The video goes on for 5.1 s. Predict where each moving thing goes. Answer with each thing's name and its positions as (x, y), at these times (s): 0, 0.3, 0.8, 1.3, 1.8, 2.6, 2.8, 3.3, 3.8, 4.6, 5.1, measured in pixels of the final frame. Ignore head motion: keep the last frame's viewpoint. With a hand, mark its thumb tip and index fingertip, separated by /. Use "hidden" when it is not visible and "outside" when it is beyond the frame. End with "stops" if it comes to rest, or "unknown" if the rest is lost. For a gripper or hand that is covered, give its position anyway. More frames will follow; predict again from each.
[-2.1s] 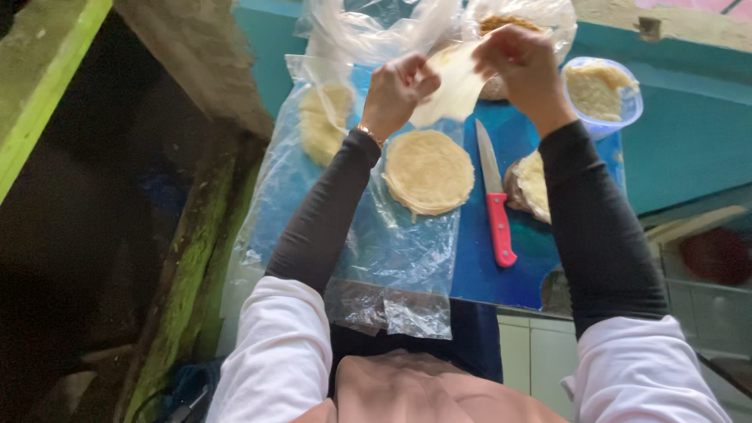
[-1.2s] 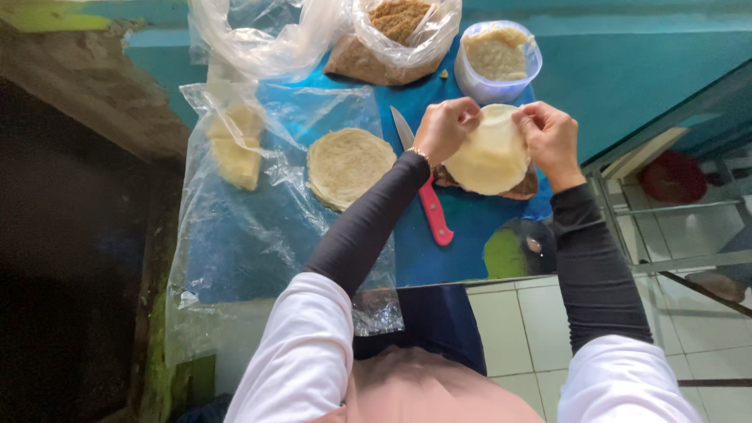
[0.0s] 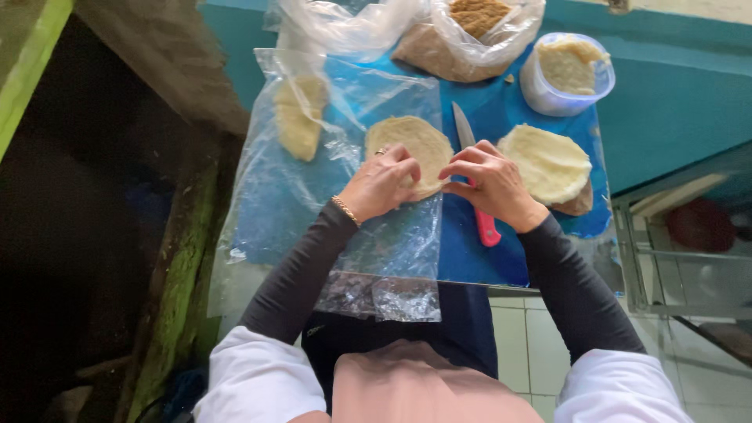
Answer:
left hand: (414, 194)/(413, 181) (422, 184)/(418, 179) (395, 155)/(395, 148) (384, 150)/(384, 142) (375, 152)/(373, 145) (388, 161)/(385, 135) (395, 150)/(393, 133) (394, 151)/(392, 118) (401, 144)/(391, 129) (398, 145)/(397, 136) (394, 157)/(412, 134)
right hand: (445, 190)/(445, 177) (437, 191)/(437, 183) (430, 185)/(434, 178) (423, 186)/(425, 182) (386, 176)/(398, 168) (407, 158)/(413, 155) (409, 158)/(413, 154) (397, 160)/(410, 152) (418, 152)/(424, 146) (420, 131)/(425, 122) (433, 124)/(441, 124)

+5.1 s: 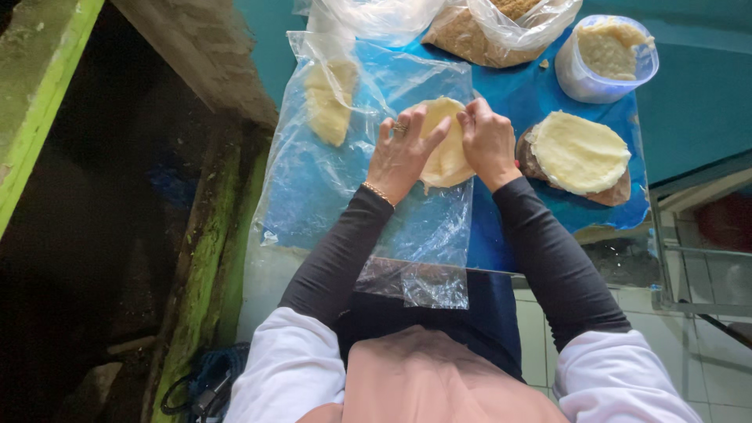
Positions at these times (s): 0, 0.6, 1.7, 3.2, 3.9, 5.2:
thin round pastry wrapper: (447, 143) (525, 131) (467, 162) (462, 156) (465, 162) (464, 177)
left hand: (419, 145)/(440, 121) (407, 148)/(426, 134) (446, 132)/(462, 128) (443, 143)/(447, 121) (456, 155)/(457, 141) (447, 151)/(452, 151)
right hand: (460, 111)/(468, 112) (559, 85)/(562, 88) (481, 131)/(484, 122) (474, 141)/(473, 143) (468, 160)/(478, 154) (494, 171)/(495, 166)

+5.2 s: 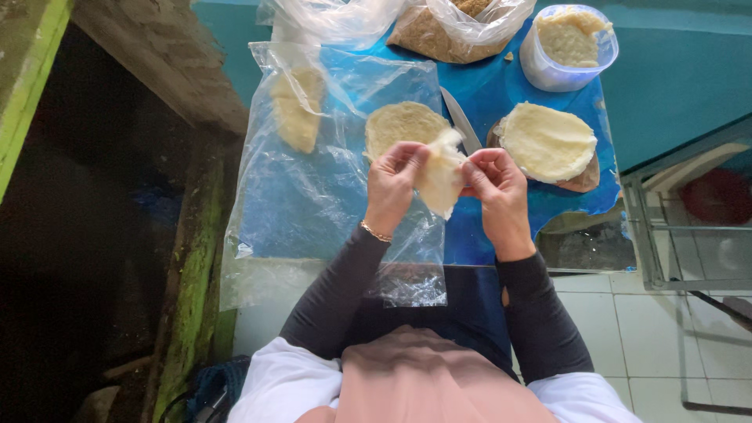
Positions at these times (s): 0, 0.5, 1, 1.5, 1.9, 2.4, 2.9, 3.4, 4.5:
thin round pastry wrapper: (441, 174) (448, 186) (455, 183) (458, 198) (469, 182) (466, 198) (477, 181) (486, 161) (572, 165)
thin round pastry wrapper: hidden hidden hidden hidden (434, 187) (439, 209) (433, 185) (405, 159) (381, 152)
left hand: (423, 149)/(427, 148) (427, 162)/(433, 157) (425, 164)/(434, 163) (446, 180)/(446, 172) (426, 161)/(430, 159) (453, 183)/(450, 174) (416, 160)/(418, 157) (366, 127)/(370, 134) (548, 156)/(549, 148)
right hand: (470, 165)/(470, 160) (457, 164)/(454, 160) (481, 160)/(488, 163) (462, 173)/(466, 168) (484, 164)/(490, 170) (457, 177)/(469, 170) (492, 161)/(500, 166) (522, 138)/(526, 148) (585, 140)/(582, 136)

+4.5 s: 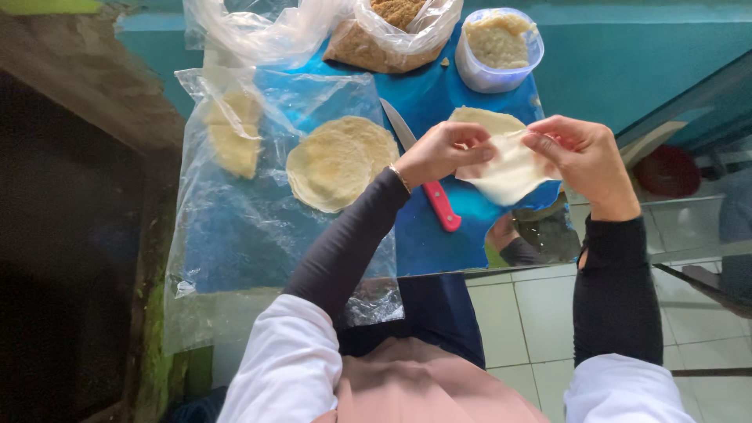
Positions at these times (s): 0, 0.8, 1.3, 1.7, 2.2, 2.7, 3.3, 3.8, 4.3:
thin round pastry wrapper: (508, 167) (486, 142) (470, 147) stops
thin round pastry wrapper: (336, 167) (336, 167) (336, 167) (350, 159) (354, 159) (362, 156) (357, 159) (382, 160) (393, 158)
left hand: (495, 155)/(496, 147) (473, 104)/(470, 104) (451, 113)/(449, 104) (368, 218)/(359, 189) (319, 193)/(320, 193) (324, 184)/(316, 181) (326, 167)/(325, 162) (342, 155)/(344, 151) (334, 148)/(342, 152)
right hand: (526, 138)/(523, 134) (501, 105)/(506, 104) (523, 113)/(527, 108) (392, 190)/(385, 176) (360, 203)/(358, 198) (362, 192)/(361, 180) (369, 148)/(368, 146) (377, 135)/(379, 128) (418, 120)/(421, 117)

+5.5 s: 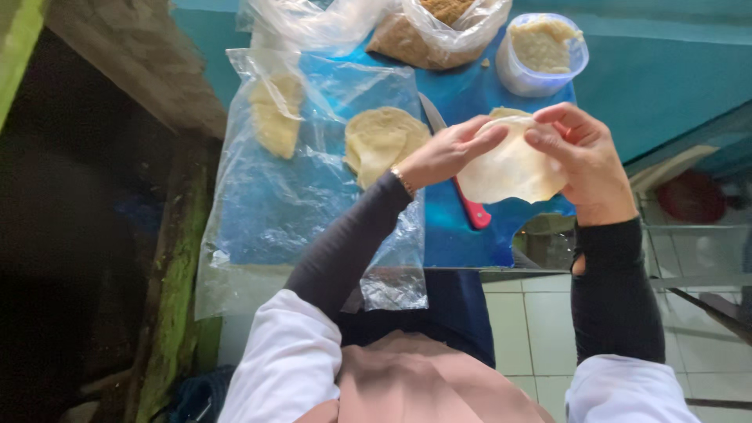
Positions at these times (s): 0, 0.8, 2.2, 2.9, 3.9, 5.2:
thin round pastry wrapper: (510, 162) (523, 145) stops
thin round pastry wrapper: (381, 148) (381, 148) (381, 148) (381, 148) (379, 152) (512, 201)
left hand: (504, 144)/(507, 126) (511, 116)/(511, 112) (409, 134)/(408, 130) (509, 212)/(517, 200) (391, 161)/(376, 157) (476, 175)/(485, 183)
right hand: (535, 137)/(536, 126) (533, 116)/(537, 112) (560, 140)/(561, 127) (555, 116)/(559, 108) (397, 148)/(381, 134) (547, 163)/(535, 166)

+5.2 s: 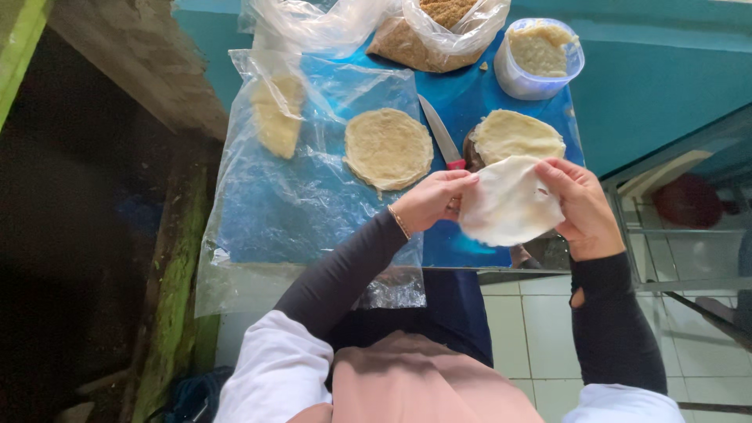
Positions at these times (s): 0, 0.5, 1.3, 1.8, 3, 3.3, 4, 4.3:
thin round pastry wrapper: (509, 202) (485, 216) (528, 148) (518, 150) (519, 149) (518, 144) stops
left hand: (474, 177)/(483, 184) (469, 186)/(499, 189) (522, 123)/(518, 117) (513, 112)/(508, 110) (480, 139)/(492, 120) (507, 177)/(530, 160) (387, 174)/(387, 159) (386, 188)/(387, 170)
right hand: (544, 165)/(532, 168) (513, 197)/(520, 179) (564, 130)/(567, 130) (548, 115)/(552, 117) (522, 183)/(524, 178) (551, 178)/(545, 168) (457, 175)/(456, 165) (411, 177)/(411, 171)

